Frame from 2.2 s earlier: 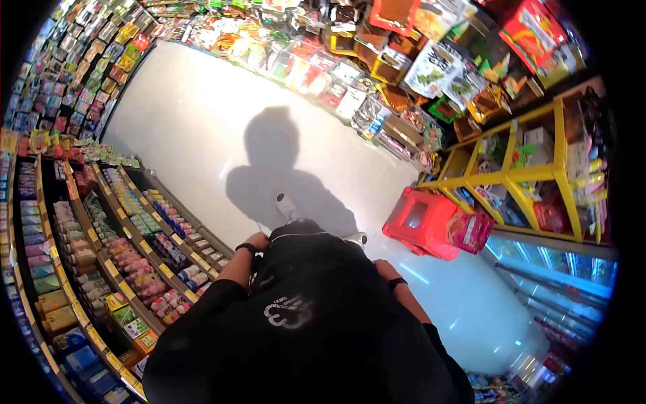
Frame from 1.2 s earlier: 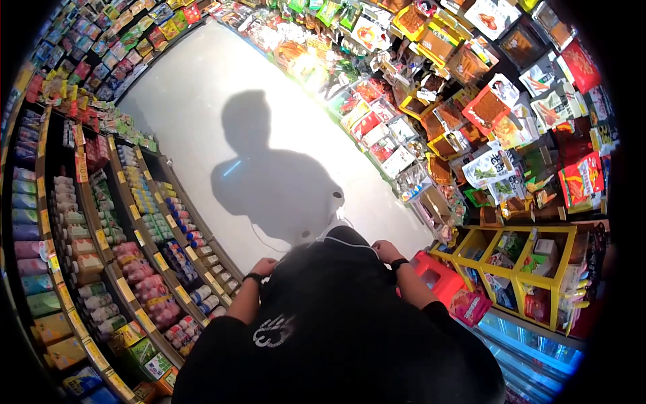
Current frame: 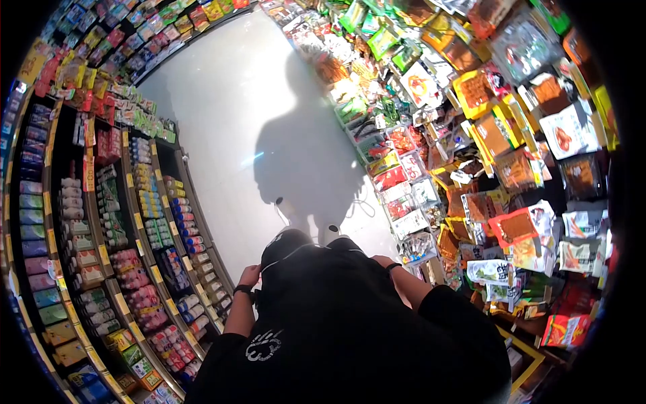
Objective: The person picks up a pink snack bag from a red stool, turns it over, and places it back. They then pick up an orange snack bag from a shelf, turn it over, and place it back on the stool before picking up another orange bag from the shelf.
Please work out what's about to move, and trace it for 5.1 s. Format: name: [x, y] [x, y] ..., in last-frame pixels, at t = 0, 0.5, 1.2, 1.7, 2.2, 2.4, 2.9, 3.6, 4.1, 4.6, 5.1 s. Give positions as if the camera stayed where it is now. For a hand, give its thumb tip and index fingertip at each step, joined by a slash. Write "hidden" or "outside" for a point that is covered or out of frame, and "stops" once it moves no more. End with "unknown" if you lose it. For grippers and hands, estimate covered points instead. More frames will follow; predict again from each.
left hand: [260, 260]/[262, 267] [248, 231]/[252, 239] [227, 200]/[230, 204] [214, 169]/[217, 174] [217, 117]/[221, 121] [216, 127]/[221, 132] [207, 106]/[212, 108] [217, 34]/[218, 38] outside outside outside
right hand: [364, 265]/[366, 264] [342, 219]/[344, 220] [313, 158]/[319, 167] [310, 133]/[310, 141] [309, 96]/[311, 106] [306, 96]/[308, 105] [295, 69]/[302, 74] outside outside outside outside

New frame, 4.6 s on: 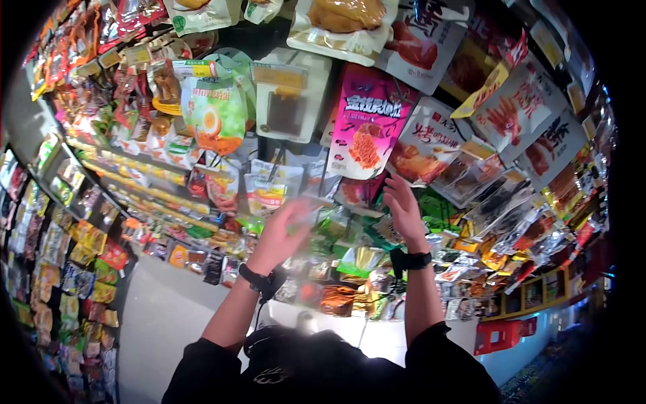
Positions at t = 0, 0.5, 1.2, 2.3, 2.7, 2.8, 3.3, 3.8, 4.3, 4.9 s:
pink snack bag: [367, 124] [369, 130] [414, 226] outside outside outside outside [527, 367] [523, 380] [525, 393]
left hand: [307, 223]/[306, 203] [325, 180]/[321, 163] [333, 258]/[335, 254] [430, 393]/[435, 390] outside outside [464, 399]/[468, 399] [503, 361]/[506, 361] [506, 370]/[508, 370] [512, 388]/[516, 386]
right hand: [386, 193]/[392, 174] [385, 186]/[386, 175] [405, 300]/[407, 290] outside outside outside outside [496, 388]/[503, 381] [502, 394]/[507, 389] outside/[510, 401]

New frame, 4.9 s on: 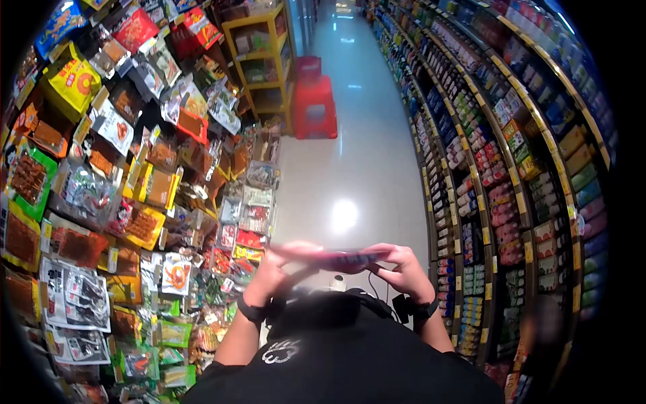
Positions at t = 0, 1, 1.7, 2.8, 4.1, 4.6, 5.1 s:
pink snack bag: [338, 260] [288, 146] [285, 119] [339, 72] [321, 56] [316, 68] [313, 73]
left hand: [316, 267]/[319, 251] [273, 150]/[274, 143] [267, 119]/[270, 115] [328, 69]/[331, 65] [311, 49]/[312, 50] [306, 61]/[306, 61] [303, 67]/[301, 67]
right hand: [370, 266]/[363, 254] [301, 140]/[297, 136] [291, 115]/[284, 112] [346, 70]/[341, 68] [332, 54]/[331, 56] [325, 66]/[326, 70] [321, 73]/[319, 73]

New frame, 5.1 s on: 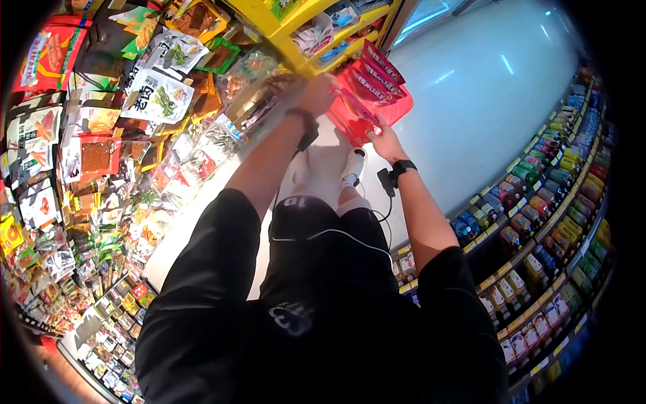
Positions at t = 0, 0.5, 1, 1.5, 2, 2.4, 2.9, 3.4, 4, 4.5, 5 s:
left hand: [339, 89]/[340, 83] [283, 187]/[282, 176] [281, 270]/[282, 267] [290, 302]/[293, 300] [294, 308]/[298, 306] [259, 310]/[267, 309] [174, 399]/[178, 387] outside [134, 383]/[136, 384] [118, 359]/[119, 358] [122, 346]/[122, 344]
right hand: [369, 126]/[377, 109] [404, 201]/[406, 200] [370, 224]/[374, 224] [312, 260]/[314, 256] [278, 268]/[279, 261] [253, 255]/[257, 250] [174, 243]/[177, 240] [159, 322]/[161, 322] [157, 361]/[158, 364] [136, 353]/[136, 356] [122, 341]/[123, 345]

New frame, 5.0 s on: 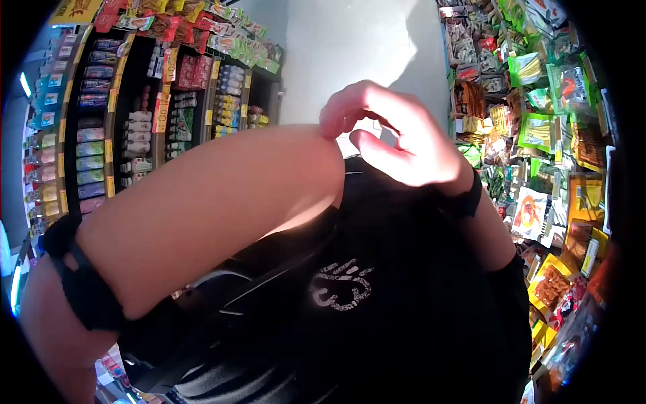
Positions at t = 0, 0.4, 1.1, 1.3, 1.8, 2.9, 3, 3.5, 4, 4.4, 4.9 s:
left hand: [327, 213]/[339, 187] [395, 126]/[398, 113] [305, 46]/[300, 44] [289, 40]/[288, 42] [253, 72]/[250, 61] [199, 26]/[193, 25] [193, 20]/[188, 18] [234, 11]/[226, 20] outside outside unknown
right hand: [358, 132]/[335, 122] [384, 112]/[368, 77] [294, 41]/[295, 22] [281, 39]/[282, 26] [287, 63]/[255, 41] [221, 38]/[206, 28] [224, 41]/[217, 36] [356, 71]/[364, 75] [398, 40]/[401, 46] [446, 26]/[446, 32] [465, 27]/[464, 31]

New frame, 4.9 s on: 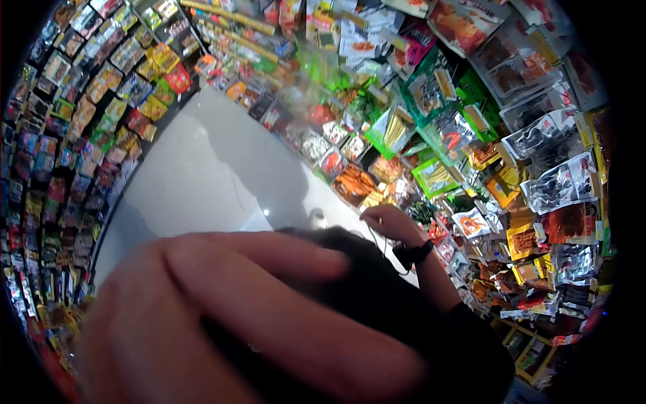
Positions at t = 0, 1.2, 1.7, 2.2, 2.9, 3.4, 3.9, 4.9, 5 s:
left hand: outside [74, 139]/[67, 120] [73, 32]/[58, 32] unknown
right hand: [365, 224]/[363, 224] [342, 180]/[343, 183] [355, 169]/[353, 166] unknown

